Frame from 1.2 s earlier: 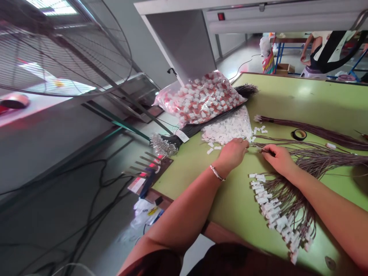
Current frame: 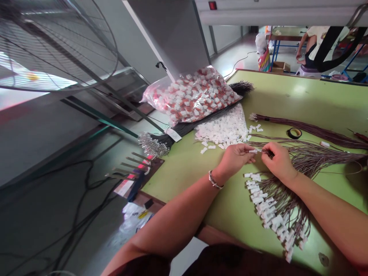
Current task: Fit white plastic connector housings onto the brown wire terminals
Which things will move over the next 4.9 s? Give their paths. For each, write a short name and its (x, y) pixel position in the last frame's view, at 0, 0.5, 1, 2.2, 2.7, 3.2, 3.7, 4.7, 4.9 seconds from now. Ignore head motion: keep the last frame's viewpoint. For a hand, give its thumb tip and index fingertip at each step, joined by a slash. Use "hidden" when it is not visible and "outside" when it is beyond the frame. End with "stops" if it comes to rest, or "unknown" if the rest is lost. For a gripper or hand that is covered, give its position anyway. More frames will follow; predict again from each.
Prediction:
left hand: (255, 154)/(255, 151) (257, 158)/(256, 157) (257, 158)/(256, 158) (256, 157)/(255, 155) (256, 159)/(257, 162) (257, 157)/(258, 157) stops
right hand: (265, 154)/(263, 154) (262, 157)/(262, 159) (263, 157)/(263, 159) (265, 157)/(267, 161) (262, 159)/(264, 161) (264, 156)/(268, 160) stops

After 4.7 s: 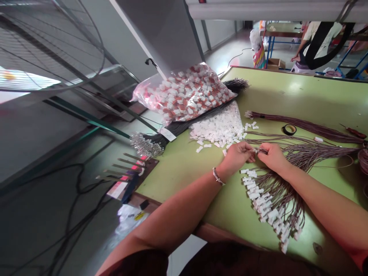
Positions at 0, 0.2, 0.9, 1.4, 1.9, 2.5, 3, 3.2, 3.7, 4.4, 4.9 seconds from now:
white plastic connector housing: (254, 151) (254, 150) (250, 167) stops
white plastic connector housing: hidden hidden (232, 148) (241, 145) (246, 149) (247, 149) (251, 145) (249, 149) (254, 149) (253, 150) (253, 152)
left hand: (257, 151)/(253, 153) (254, 150)/(252, 152) (232, 150)/(231, 150) (241, 147)/(242, 145) (247, 151)/(249, 142) (248, 153)/(249, 136) (249, 146)/(250, 143) (253, 150)/(249, 149) (258, 150)/(255, 150) (259, 150)/(253, 150) (257, 152)/(253, 154)
right hand: (259, 154)/(261, 157) (260, 153)/(264, 156) (257, 150)/(258, 151) (260, 148)/(260, 150) (261, 149)/(261, 152) (260, 150)/(260, 152) (260, 148)/(261, 151) (259, 150)/(259, 151) (261, 147)/(262, 151) (260, 150)/(261, 152) (259, 153)/(260, 154)

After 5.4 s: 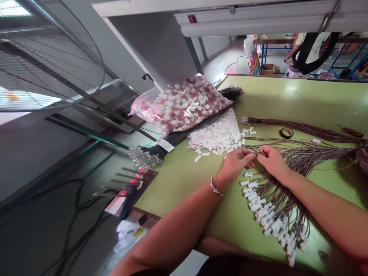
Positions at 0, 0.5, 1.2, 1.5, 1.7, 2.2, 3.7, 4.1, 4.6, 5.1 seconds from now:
white plastic connector housing: hidden hidden hidden hidden hidden (228, 155) (248, 158) (249, 158) (250, 158) (247, 177)
left hand: (257, 156)/(252, 157) (257, 156)/(250, 158) (256, 157)/(252, 159) (252, 158)/(250, 160) (262, 182)/(261, 185) (231, 159)/(227, 159) (252, 160)/(248, 159) (251, 160)/(248, 158) (254, 161)/(250, 160) (234, 160)/(232, 163)
right hand: (259, 157)/(259, 158) (257, 158)/(258, 160) (257, 158)/(258, 160) (258, 156)/(259, 159) (256, 152)/(257, 156) (254, 155)/(256, 159) (257, 160)/(258, 163) (257, 160)/(259, 162) (256, 160)/(258, 163) (252, 159)/(252, 155)

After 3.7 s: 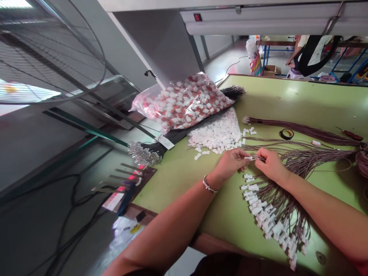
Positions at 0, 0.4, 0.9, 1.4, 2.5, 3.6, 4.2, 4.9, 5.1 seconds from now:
white plastic connector housing: (248, 158) (249, 157) (250, 158) (246, 176) (246, 176) (246, 176) hidden hidden hidden
white plastic connector housing: hidden hidden hidden hidden (245, 156) (249, 164) (247, 175) stops
left hand: (253, 160)/(248, 159) (251, 160)/(248, 158) (254, 161)/(250, 159) (234, 160)/(232, 163) (247, 155)/(248, 155) (253, 168)/(254, 167) (226, 155)/(225, 157) (249, 156)/(248, 153) (250, 159)/(250, 153)
right hand: (257, 160)/(258, 163) (257, 160)/(259, 162) (256, 160)/(258, 163) (252, 159)/(252, 155) (259, 155)/(259, 158) (256, 155)/(258, 158) (255, 155)/(256, 158) (259, 156)/(260, 158) (259, 156)/(260, 158)

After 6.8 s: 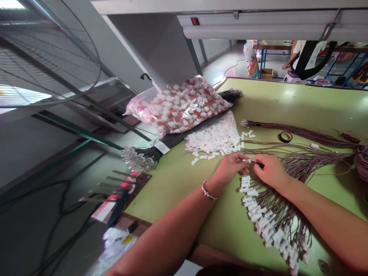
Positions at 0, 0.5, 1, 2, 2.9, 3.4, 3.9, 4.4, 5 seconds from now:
white plastic connector housing: (247, 161) (249, 163) (250, 186) (246, 182) (246, 182) (246, 182) (246, 182) hidden hidden
white plastic connector housing: hidden hidden hidden (242, 160) (245, 159) (249, 164) (251, 166) (244, 180) (242, 171)
left hand: (253, 163)/(248, 162) (254, 165)/(251, 165) (247, 178)/(249, 179) (244, 161)/(244, 159) (246, 162)/(247, 156) (250, 166)/(252, 163) (252, 167)/(255, 166) (245, 180)/(247, 181) (232, 153)/(233, 154)
right hand: (256, 165)/(255, 169) (255, 166)/(257, 171) (254, 158)/(254, 161) (256, 161)/(259, 163) (258, 162)/(259, 165) (256, 164)/(259, 168) (255, 165)/(258, 168) (255, 159)/(255, 161) (258, 161)/(259, 163)

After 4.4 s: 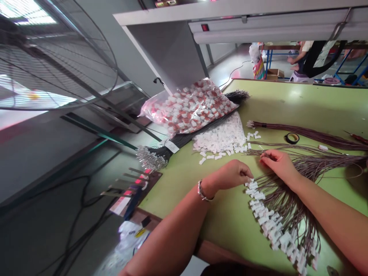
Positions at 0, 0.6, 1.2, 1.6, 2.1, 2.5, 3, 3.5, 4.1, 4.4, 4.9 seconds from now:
white plastic connector housing: (250, 180) (249, 171) (249, 171) hidden hidden hidden hidden hidden hidden hidden hidden
white plastic connector housing: hidden (240, 151) (250, 158) (254, 164) (254, 165) (254, 168) (247, 172) (247, 172) hidden hidden hidden
white plastic connector housing: hidden hidden hidden hidden hidden hidden hidden (239, 160) (259, 159) (252, 160) (248, 159)
left hand: (252, 180)/(253, 182) (239, 153)/(239, 154) (254, 161)/(252, 158) (255, 165)/(256, 165) (256, 167)/(255, 167) (256, 173)/(256, 173) (241, 154)/(246, 152) (238, 160)/(237, 160) (261, 162)/(263, 159) (253, 162)/(257, 159) (250, 158)/(249, 157)
right hand: (262, 159)/(262, 161) (264, 162)/(266, 164) (264, 163)/(265, 164) (262, 165)/(262, 166) (262, 167)/(264, 168) (261, 165)/(262, 167) (263, 155)/(260, 159) (261, 159)/(259, 160) (269, 151)/(269, 155) (267, 155)/(267, 158) (262, 165)/(262, 168)

